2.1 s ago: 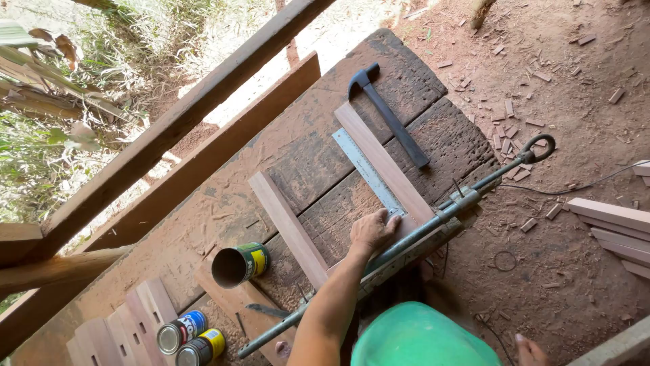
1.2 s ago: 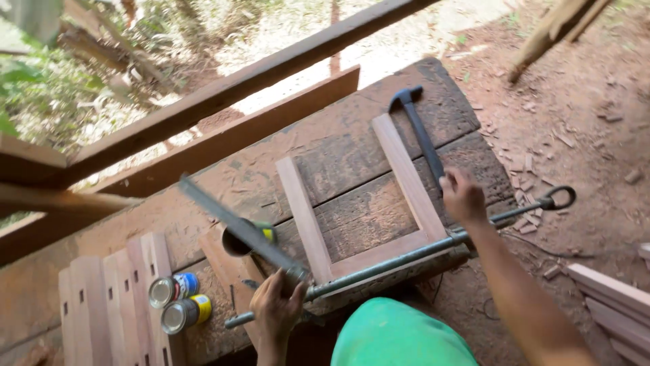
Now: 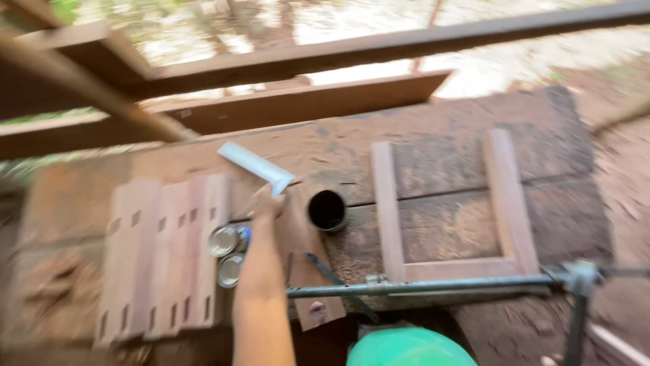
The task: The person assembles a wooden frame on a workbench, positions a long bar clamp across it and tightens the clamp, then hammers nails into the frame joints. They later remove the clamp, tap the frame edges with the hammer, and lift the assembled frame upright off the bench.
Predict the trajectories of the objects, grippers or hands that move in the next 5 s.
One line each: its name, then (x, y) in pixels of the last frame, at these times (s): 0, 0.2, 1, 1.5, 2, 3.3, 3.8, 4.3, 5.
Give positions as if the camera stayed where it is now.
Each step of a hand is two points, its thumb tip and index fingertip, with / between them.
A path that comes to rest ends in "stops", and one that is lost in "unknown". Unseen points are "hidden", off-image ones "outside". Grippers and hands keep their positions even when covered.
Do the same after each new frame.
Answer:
claw hammer: (548, 256) (542, 273) (521, 337) (516, 310) (515, 274) hidden hidden (542, 340) (541, 318)
left hand: (279, 193)/(276, 186) (280, 195)/(273, 184) (320, 231)/(316, 227) (368, 325)/(371, 328) (368, 315)/(370, 321) (294, 292)/(286, 291) (341, 189)/(346, 183) (322, 197)/(324, 193) (308, 178)/(309, 176)

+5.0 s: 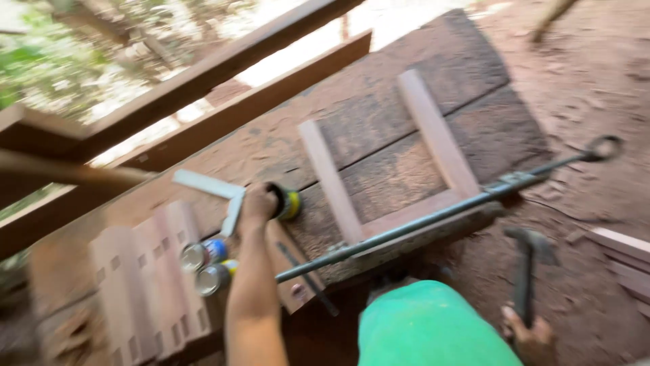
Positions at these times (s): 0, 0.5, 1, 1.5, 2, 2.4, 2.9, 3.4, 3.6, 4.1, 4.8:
claw hammer: (525, 277) (525, 268) (572, 309) (587, 300) (589, 300) (576, 290) (555, 276) (531, 248) (557, 237) (536, 254) (570, 235)
left hand: (266, 191)/(267, 189) (355, 190)/(358, 183) (461, 198)/(462, 196) (479, 191)/(473, 189) (481, 192)/(475, 190) (485, 192)/(478, 191) (482, 197)/(478, 194) (485, 203)/(479, 201) (480, 204)/(475, 197) (452, 234)/(448, 215) (454, 233)/(451, 215)
right hand: (507, 312)/(508, 312) (502, 302)/(502, 299) (553, 346)/(559, 349) (583, 340)/(587, 335) (591, 344)/(594, 343) (579, 330)/(584, 327) (559, 307)/(563, 300) (534, 268)/(536, 265) (557, 268)/(557, 262) (540, 277)/(546, 271) (564, 270)/(567, 270)

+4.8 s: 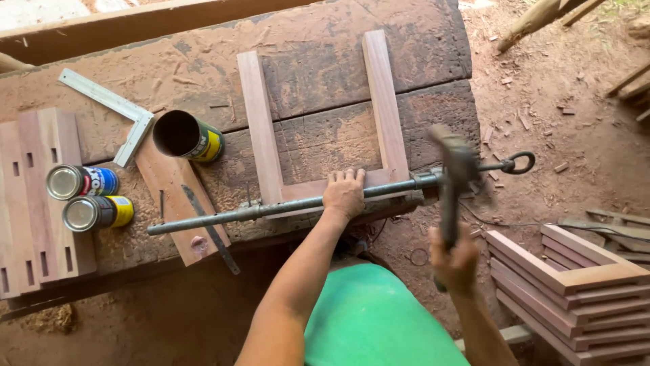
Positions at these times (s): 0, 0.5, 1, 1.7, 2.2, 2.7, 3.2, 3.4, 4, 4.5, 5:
claw hammer: (450, 203) (425, 212) (419, 220) (436, 204) (422, 212) (416, 215) (433, 208) (435, 205) (423, 213) (420, 200) (391, 196)
left hand: (359, 190)/(360, 172) (360, 190)/(362, 171) (361, 190)/(362, 172) (359, 191)/(360, 172) (360, 189)/(360, 171) (359, 190)/(359, 171) (360, 189)/(360, 171) (359, 189)/(360, 170) (357, 188)/(356, 169) (183, 129)/(189, 125) (206, 126)/(212, 126)
right hand: (436, 235)/(439, 235) (417, 233)/(422, 236) (414, 234)/(422, 238) (423, 229)/(427, 234) (412, 234)/(415, 236) (415, 233)/(420, 237) (427, 231)/(432, 230) (418, 230)/(423, 233) (412, 226)/(421, 234) (406, 223)/(412, 236) (377, 209)/(380, 222)

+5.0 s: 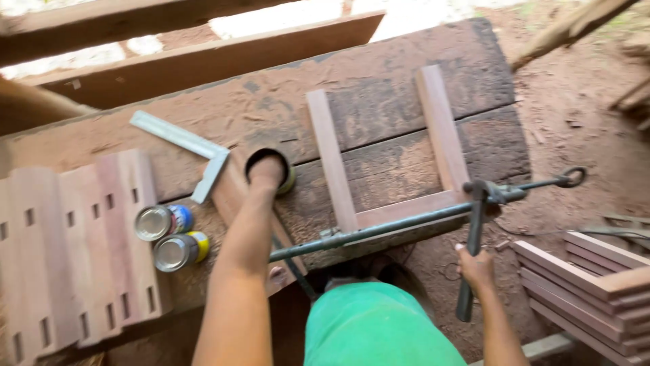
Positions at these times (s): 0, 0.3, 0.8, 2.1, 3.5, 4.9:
claw hammer: (474, 236) (496, 255) (494, 253) (497, 250) (479, 244) (405, 260)
long metal bar clamp: (421, 219) (421, 219) (421, 219) (421, 219) (421, 219) (436, 233)
left hand: (296, 165)/(298, 164) (290, 163)/(291, 163) (314, 191)/(316, 187) (365, 232)/(364, 230) (365, 235)/(365, 232) (340, 229)/(336, 222)
right hand: (460, 248)/(464, 261) (478, 263)/(481, 275) (479, 267)/(484, 278) (480, 268)/(485, 275) (468, 284)/(474, 279) (420, 289)/(425, 279)

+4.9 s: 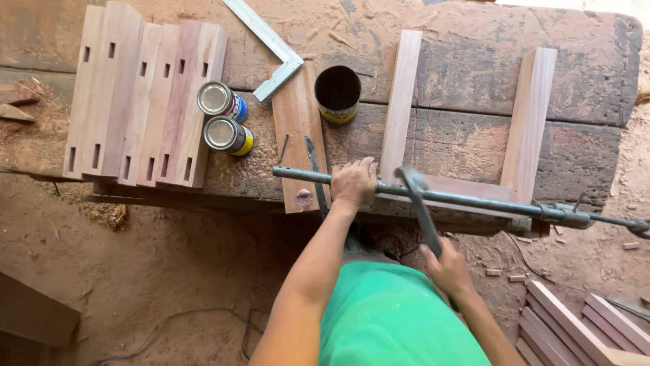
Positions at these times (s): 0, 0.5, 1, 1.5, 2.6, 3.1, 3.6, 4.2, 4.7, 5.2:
claw hammer: (425, 218) (483, 231) (541, 289) (540, 267) (503, 236) (474, 213) (446, 208) (425, 211) (437, 215) (594, 165)
long metal bar clamp: (467, 202) (471, 202) (468, 203) (467, 204) (469, 204) (464, 202) (470, 202) (468, 201) (462, 201) (446, 205)
left hand: (373, 165)/(371, 160) (373, 165)/(369, 169) stops
right hand: (429, 248)/(437, 242) (447, 257)/(453, 254) (464, 262)/(469, 256) (461, 250)/(460, 247) (451, 243)/(451, 245) (443, 239)/(450, 242) (434, 237)/(443, 242) (431, 239)/(441, 244) (436, 245)/(444, 252) (562, 189)/(570, 190)

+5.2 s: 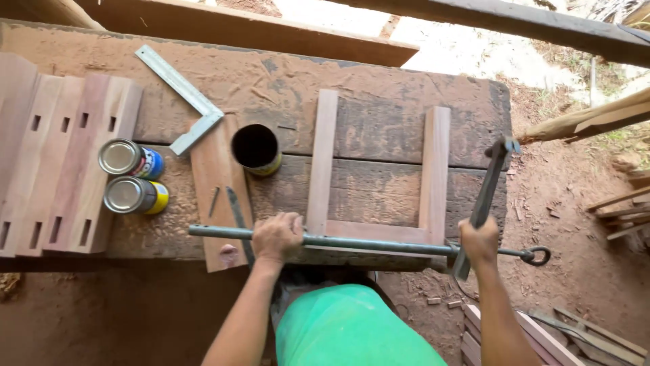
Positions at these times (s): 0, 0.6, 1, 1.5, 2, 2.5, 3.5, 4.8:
claw hammer: (484, 198) (448, 153) stops
long metal bar clamp: (371, 245) (380, 245) (390, 241) (385, 238) (368, 237) (381, 231) (392, 233) (372, 230)
left hand: (298, 220)/(296, 219) (384, 255)/(376, 243) (390, 254)/(375, 242) (382, 255)/(365, 242) (362, 243)/(351, 238) (374, 248)/(359, 234) (373, 244)/(357, 233) (372, 250)/(370, 229)
right hand: (463, 222)/(469, 222) (515, 231)/(522, 225) (516, 229)/(523, 234) (512, 238)/(521, 234) (526, 234)/(501, 237) (533, 255)/(519, 235) unknown

